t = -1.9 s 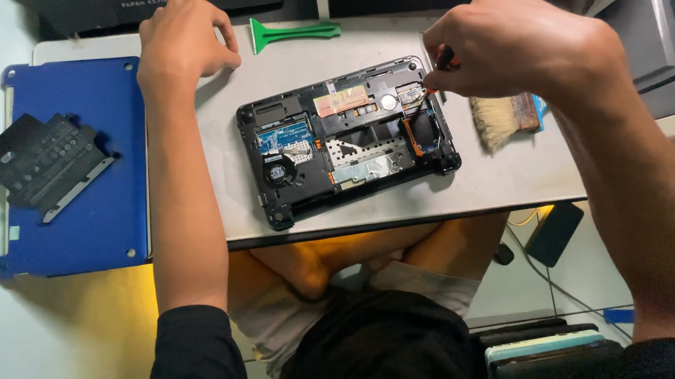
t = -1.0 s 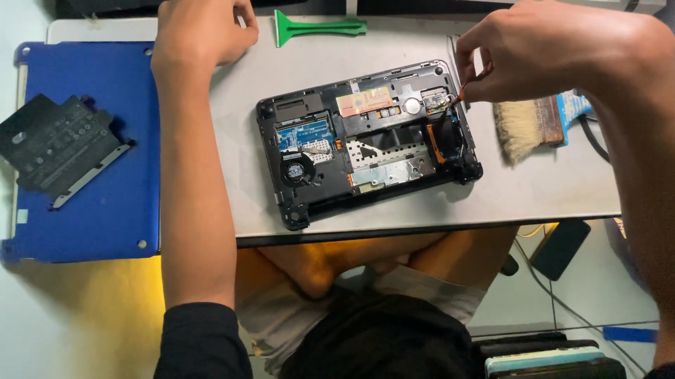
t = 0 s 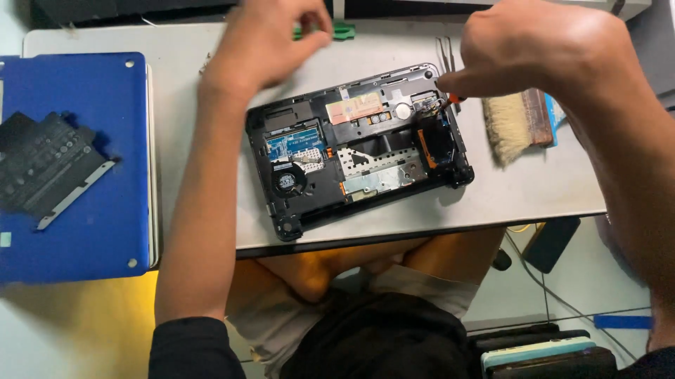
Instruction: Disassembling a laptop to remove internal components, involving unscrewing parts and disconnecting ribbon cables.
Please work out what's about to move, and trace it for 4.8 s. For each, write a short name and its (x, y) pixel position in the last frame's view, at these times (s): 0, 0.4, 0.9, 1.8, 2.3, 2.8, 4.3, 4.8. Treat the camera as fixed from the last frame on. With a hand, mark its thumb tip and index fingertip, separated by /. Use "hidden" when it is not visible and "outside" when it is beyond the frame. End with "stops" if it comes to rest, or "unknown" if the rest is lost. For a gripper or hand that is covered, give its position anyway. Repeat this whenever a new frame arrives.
orange and black screwdriver: (460, 93) (459, 102) (451, 91) (466, 83) (470, 80) (464, 76) (468, 70) (490, 35)
left hand: (318, 41)/(320, 36) (388, 54)/(385, 54) (413, 107)/(403, 98) (421, 103)/(428, 104) (424, 97)/(424, 95) (423, 101)/(423, 97) (424, 100)/(422, 100) (431, 64)/(425, 64)
right hand: (452, 80)/(498, 82) (457, 96)/(472, 96) (450, 98)/(443, 96) (448, 101)/(457, 61) (438, 78)/(483, 71) (458, 78)/(469, 58) (461, 72)/(473, 49) (489, 25)/(494, 19)

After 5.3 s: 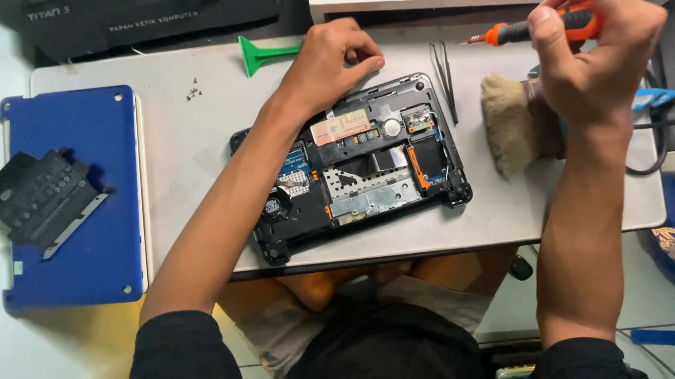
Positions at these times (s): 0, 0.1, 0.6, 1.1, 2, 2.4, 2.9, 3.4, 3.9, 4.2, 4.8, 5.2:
orange and black screwdriver: (533, 31) (536, 28) (511, 42) (502, 44) (484, 62) (480, 60) (498, 52) (468, 41) (448, 67) (440, 77) (443, 80) (433, 84)
small wireless card: (418, 119) (418, 119) (420, 122) (417, 119) outside outside outside hidden hidden hidden hidden hidden
left hand: (380, 61)/(380, 59) (384, 57)/(384, 56) (421, 130)/(421, 109) (420, 136)/(420, 116) (372, 16)/outside (323, 37)/(328, 9) (202, 61)/(203, 64) (369, 148)/(358, 91) (381, 148)/(384, 120) (349, 159)/(356, 103) (351, 147)/(352, 125) (326, 153)/(322, 100)
right hand: (535, 10)/(547, 9) outside/(560, 16) (510, 26)/(519, 20) (502, 28)/(510, 26) (477, 49)/(488, 44) (482, 46)/(491, 39) (508, 47)/(506, 43) (484, 53)/(485, 24) (448, 85)/(445, 81) (421, 103)/(432, 76) (424, 93)/(451, 92) (405, 130)/(433, 98)

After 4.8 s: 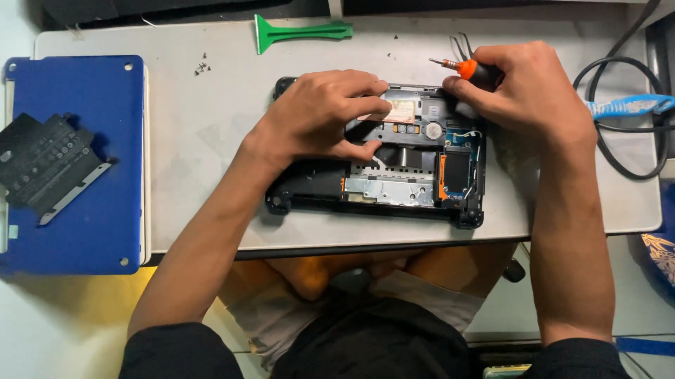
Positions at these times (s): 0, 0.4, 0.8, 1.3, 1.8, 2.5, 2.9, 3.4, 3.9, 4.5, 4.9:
orange and black screwdriver: (475, 72) (464, 75) (433, 101) (424, 94) (421, 96) (422, 92) (441, 79) (381, 37) (377, 60) (385, 70) (384, 68)
black opened laptop: (380, 152) (376, 157) (367, 161) (362, 164) (364, 166) (361, 167) (358, 164) (339, 160) (325, 157) (320, 161) (315, 157)
left hand: (372, 134)/(377, 111) (345, 138)/(346, 82) (287, 85)/(286, 88) (293, 77)/(289, 89) (294, 76)/(290, 87) (299, 66)/(298, 81) (300, 54)/(290, 82) (290, 60)/(287, 95) (284, 70)/(297, 94) (292, 94)/(285, 122) (275, 147)/(270, 153)
right hand: (453, 84)/(481, 85) (429, 121)/(461, 90) (409, 148)/(437, 89) (396, 101)/(424, 83) (397, 102)/(424, 87) (403, 98)/(425, 84) (437, 83)/(438, 71) (395, 45)/(381, 17) (387, 70)/(378, 43) (392, 84)/(385, 55) (396, 76)/(383, 51)

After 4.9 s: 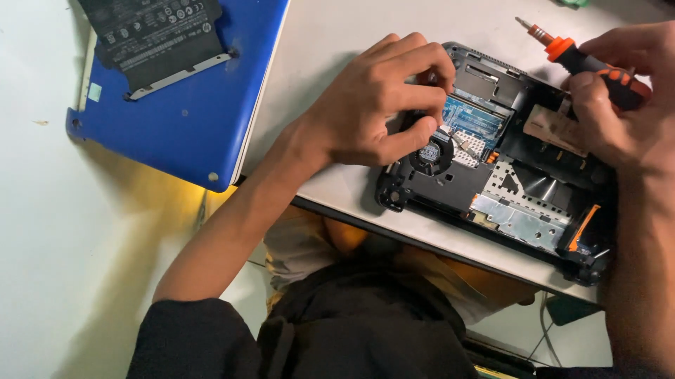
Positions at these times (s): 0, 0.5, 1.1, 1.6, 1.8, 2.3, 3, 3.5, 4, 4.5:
orange and black screwdriver: (585, 65) (573, 69) (567, 68) (571, 63) (570, 56) (574, 42) (650, 44) (669, 73) (664, 93) (673, 112)
black opened laptop: (506, 166) (503, 164) (511, 167) (523, 166) (527, 164) (539, 169) (532, 180) (528, 178) (522, 165) (523, 167)
tiny black screw: (643, 46) (643, 46) (643, 46) (643, 46) (643, 46) (643, 46) (643, 46) (667, 51) outside outside
left hand: (436, 120)/(423, 124) (427, 149)/(438, 127) (426, 155)/(440, 119) (436, 122)/(452, 116) (433, 182)/(452, 157) (432, 191)/(440, 177) (530, 123)/(538, 68) (515, 105)/(546, 78) (526, 80)/(511, 69) (514, 48)/(493, 53)
right hand: (594, 81)/(603, 42) (579, 84)/(588, 52) (567, 80)/(577, 53) (572, 71)/(583, 44) (570, 64)/(583, 37) (581, 51)/(590, 27) outside (660, 89)/outside (655, 102)/outside (663, 122)/outside

